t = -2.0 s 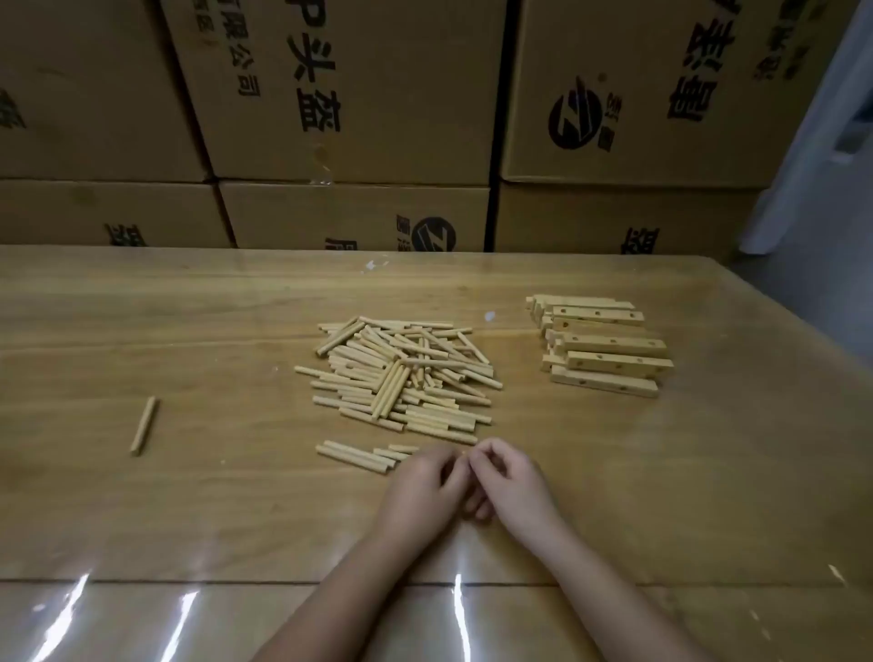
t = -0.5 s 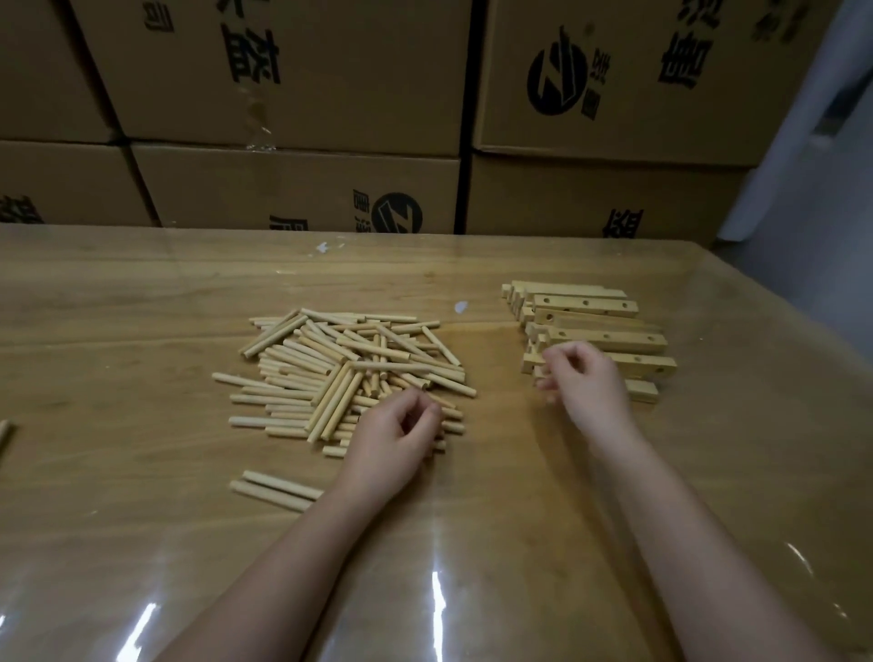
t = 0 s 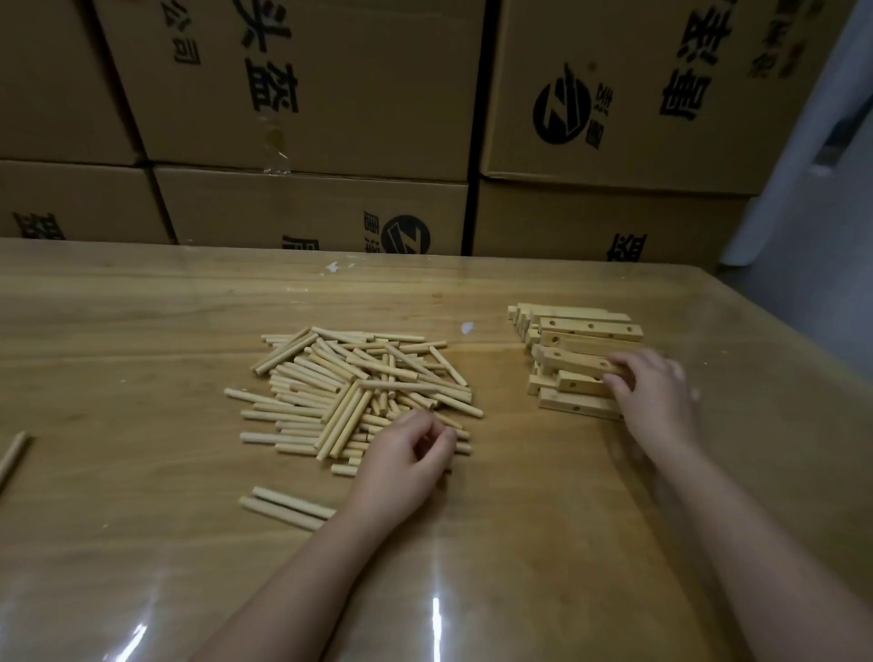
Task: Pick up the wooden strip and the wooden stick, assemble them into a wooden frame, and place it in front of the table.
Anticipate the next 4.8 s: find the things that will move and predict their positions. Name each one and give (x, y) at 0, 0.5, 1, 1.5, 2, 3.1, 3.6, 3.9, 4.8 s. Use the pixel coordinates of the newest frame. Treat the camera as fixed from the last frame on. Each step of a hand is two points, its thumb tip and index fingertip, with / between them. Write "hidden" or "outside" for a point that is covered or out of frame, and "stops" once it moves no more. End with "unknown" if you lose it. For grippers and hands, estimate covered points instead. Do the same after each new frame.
wooden strip with holes: (589, 363) (441, 395) (429, 410) (456, 427) (444, 424) (302, 380) (351, 404) (365, 408) (404, 423)
round wooden stick: (296, 504) (296, 504) (296, 504) (296, 504) (296, 504) hidden hidden hidden (480, 409)
left hand: (451, 432)/(447, 447) (433, 415)/(428, 390) (438, 427)/(424, 409) (452, 452)/(462, 430) (428, 407)/(433, 391) (300, 362)/(324, 358) (354, 385)/(370, 383) (363, 387)/(381, 383) (410, 410)/(426, 395)
right hand: (607, 371)/(608, 354) (461, 414)/(457, 407) (468, 415)/(483, 389) (465, 428)/(462, 404) (450, 437)/(449, 404) (291, 498)/(308, 467) (412, 490)/(414, 484) (388, 497)/(408, 475) (481, 419)/(483, 399)

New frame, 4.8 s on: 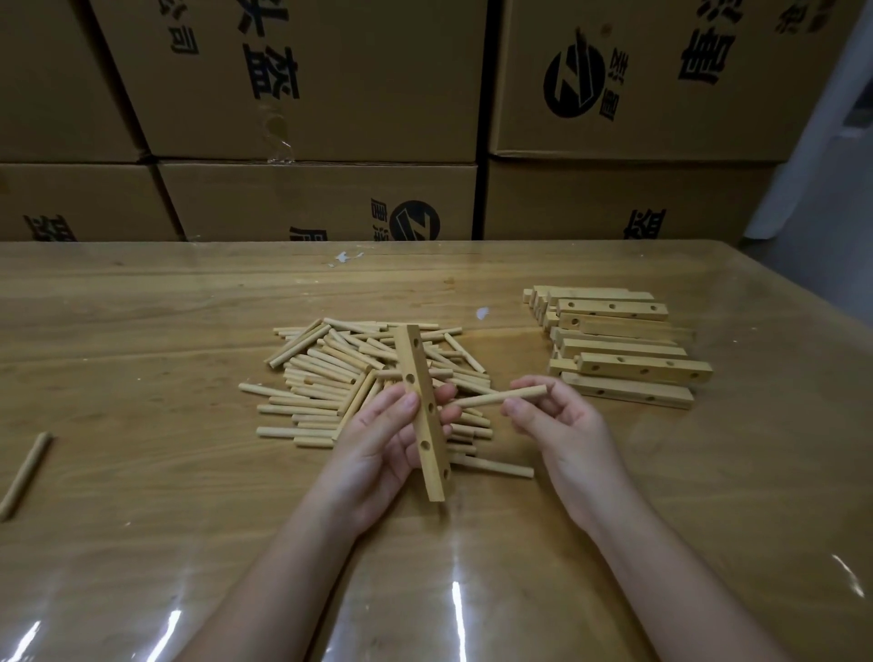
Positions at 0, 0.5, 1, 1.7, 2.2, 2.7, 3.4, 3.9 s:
wooden strip with holes: (424, 412) (425, 436) (427, 450) (419, 446) (432, 444) stops
left hand: (430, 399)/(445, 383) (431, 412)/(451, 397) (437, 412)/(454, 415) (435, 400)/(441, 411) (445, 402)/(459, 395) (448, 404)/(466, 395) (456, 406)/(467, 400) (450, 406)/(465, 434)
right hand: (503, 406)/(504, 385) (532, 388)/(526, 375) (519, 397)/(516, 381) (509, 405)/(495, 380) (518, 398)/(505, 378) (521, 394)/(509, 377) (506, 399)/(507, 389) (494, 394)/(492, 384)

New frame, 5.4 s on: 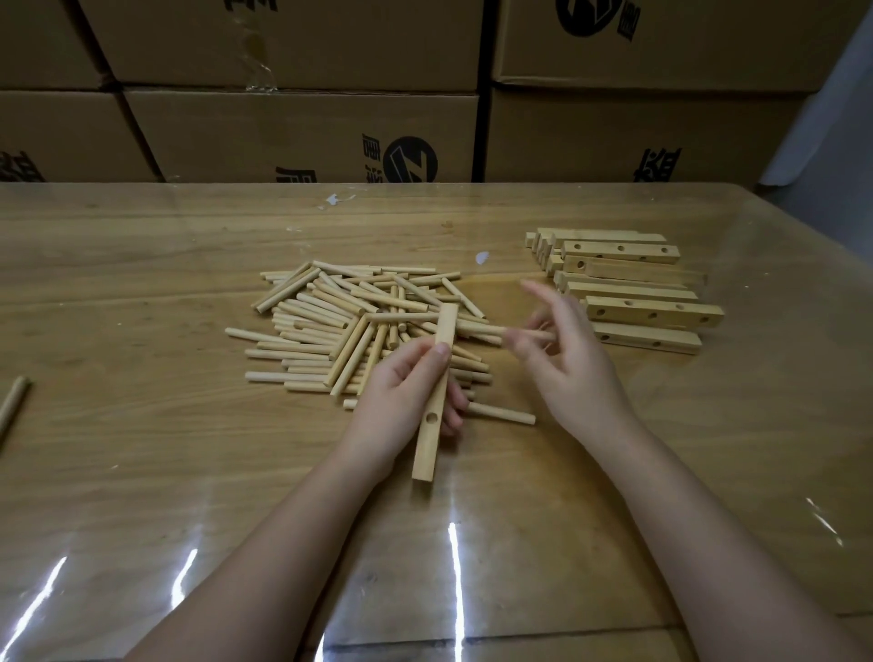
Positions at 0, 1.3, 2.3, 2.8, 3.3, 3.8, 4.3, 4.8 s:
wooden strip with holes: (436, 392) (422, 363) (419, 366) (423, 367) (429, 373) (433, 374) stops
round wooden stick: (506, 332) (438, 262) (464, 277) (464, 284) (473, 291) (479, 297) stops
round wooden stick: (494, 412) (491, 357) (472, 370) (474, 363) (479, 357) (482, 358) stops
left hand: (445, 341)/(465, 351) (410, 323)/(441, 320) (418, 322)/(444, 335) (422, 327)/(442, 344) (431, 332)/(440, 352) (436, 332)/(444, 352) (440, 338)/(449, 348) (440, 336)/(452, 337)
right hand: (507, 323)/(514, 281) (497, 350)/(477, 351) (469, 377)/(462, 366) (472, 371)/(461, 352) (485, 359)/(477, 342) (485, 356)/(474, 344) (483, 357)/(470, 346) (478, 359)/(474, 329)

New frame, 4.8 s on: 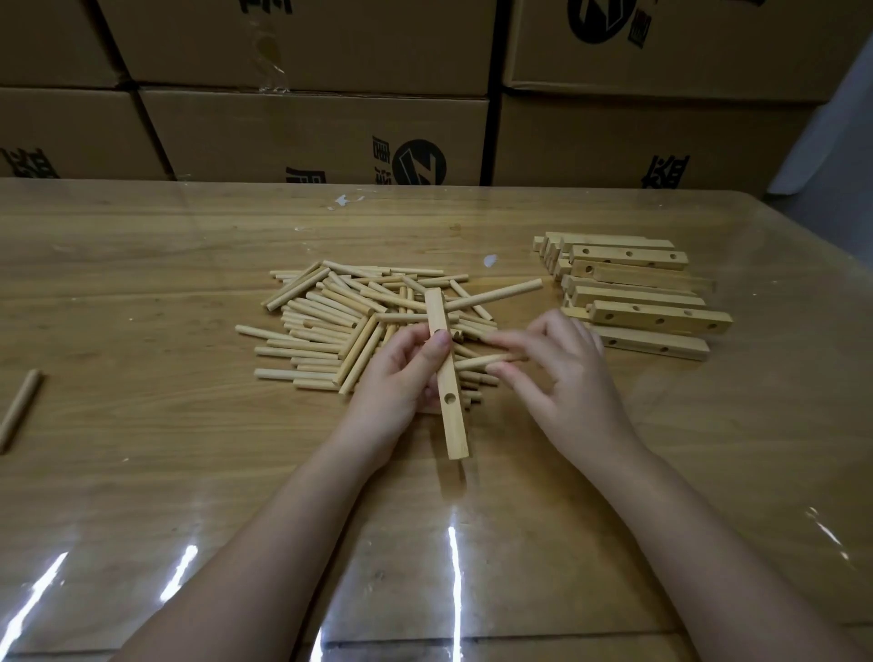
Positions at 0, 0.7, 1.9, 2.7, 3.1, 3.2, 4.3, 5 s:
wooden strip with holes: (446, 373) (423, 357) (412, 356) (438, 372) (407, 352) (411, 353) (368, 332) (383, 337)
round wooden stick: (494, 295) (469, 278) (471, 285) (506, 309) (456, 278) (462, 280) (393, 239) (419, 250)
round wooden stick: (496, 359) (482, 338) (471, 344) (503, 379) (468, 341) (471, 342) (417, 293) (437, 310)
round wooden stick: hidden hidden (420, 409) (420, 409) (420, 409) (420, 409) (420, 409) (406, 421)
left hand: (450, 336)/(462, 338) (424, 318)/(439, 326) (419, 317)/(438, 319) (451, 335)/(469, 327) (411, 313)/(428, 314) (415, 314)/(432, 316) (357, 291)/(385, 299) (375, 296)/(401, 308)
right hand: (487, 360)/(483, 330) (525, 333)/(519, 316) (517, 337)/(505, 321) (551, 319)/(543, 306) (516, 338)/(512, 323) (520, 341)/(511, 326) (465, 396)/(453, 386) (416, 422)/(425, 405)

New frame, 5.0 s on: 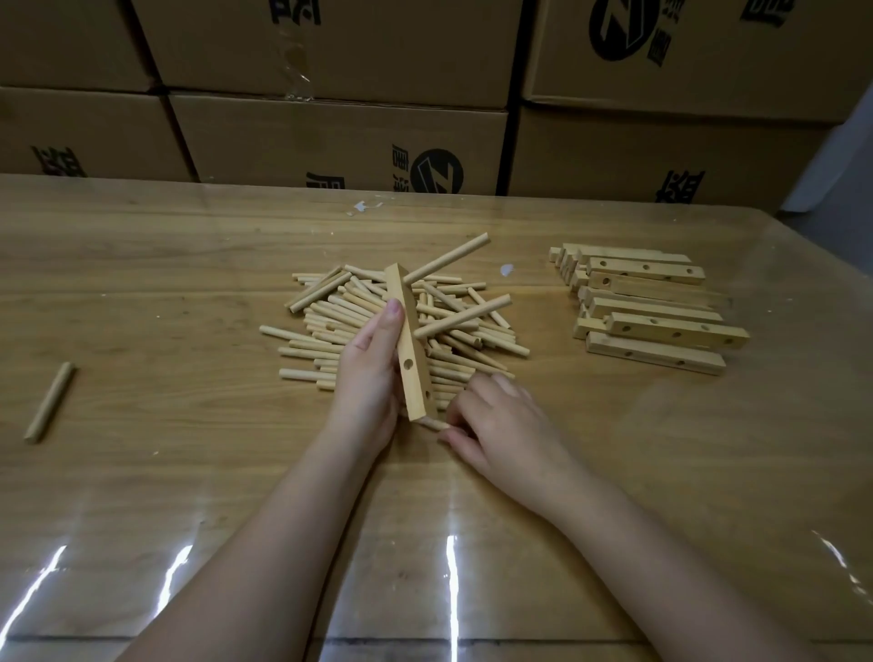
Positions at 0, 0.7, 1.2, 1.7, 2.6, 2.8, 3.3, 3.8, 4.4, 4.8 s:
wooden strip with holes: (409, 341) (397, 343) (410, 330) (415, 333) (421, 339) (421, 341) (426, 346) (430, 344) (447, 351) (452, 357)
round wooden stick: (447, 258) (409, 250) (427, 253) (450, 257) (458, 268) (457, 270) (474, 282) (479, 283) (506, 290) (513, 297)
round wooden stick: (462, 317) (426, 308) (446, 285) (460, 297) (469, 313) (468, 313) (483, 332) (486, 335) (506, 345) (508, 350)
round wooden stick: (434, 424) (498, 366) (491, 380) (478, 380) (484, 381) (483, 382) (486, 385) (491, 389) (512, 398) (516, 408)
left hand: (403, 302)/(427, 314) (371, 301)/(409, 301) (407, 313)/(424, 319) (409, 310)/(434, 319) (411, 321)/(441, 335) (413, 323)/(441, 336) (421, 329)/(452, 348) (427, 327)/(451, 343) (445, 332)/(465, 346) (452, 335)/(487, 343)
right hand: (437, 426)/(445, 410) (520, 385)/(499, 361) (509, 388)/(488, 378) (493, 383)/(478, 376) (502, 382)/(484, 370) (506, 380)/(489, 375) (501, 387)/(485, 379) (496, 381)/(480, 376) (545, 348)/(534, 329) (547, 349)/(533, 340)

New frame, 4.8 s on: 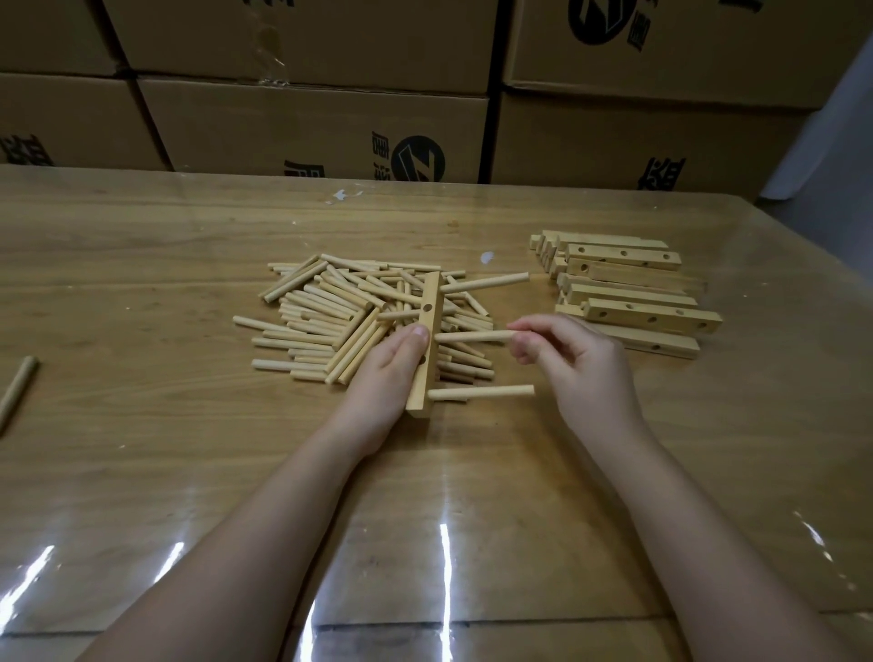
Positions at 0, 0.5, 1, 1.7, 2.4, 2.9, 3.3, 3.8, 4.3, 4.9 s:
wooden strip with holes: (426, 344) (421, 338) (409, 334) (406, 317) (460, 331) (468, 337) (465, 336) (463, 316) (407, 208) (407, 217)
round wooden stick: (486, 283) (476, 274) (456, 268) (398, 224) (402, 267) (414, 279) (418, 281) (408, 268) (369, 162) (381, 183)
round wooden stick: (482, 336) (477, 325) (462, 315) (442, 270) (467, 273) (480, 283) (479, 288) (474, 265) (422, 163) (417, 187)
round wooden stick: (482, 392) (477, 379) (467, 367) (483, 313) (526, 277) (536, 287) (534, 296) (531, 264) (466, 165) (448, 190)
left hand: (425, 322)/(459, 329) (419, 318)/(451, 331) (405, 316)/(436, 336) (409, 309)/(419, 310) (399, 318)/(402, 307) (410, 330)/(414, 314) (409, 333)/(413, 313) (404, 322)/(404, 302) (366, 218)/(360, 196) (377, 218)/(373, 207)
right hand: (520, 335)/(505, 325) (526, 325)/(517, 301) (486, 370)/(476, 354) (455, 367)/(463, 331) (522, 335)/(528, 315) (552, 299)/(579, 252) (479, 239)/(463, 232) (546, 197)/(546, 153) (538, 345)/(525, 343) (521, 356)/(509, 352)

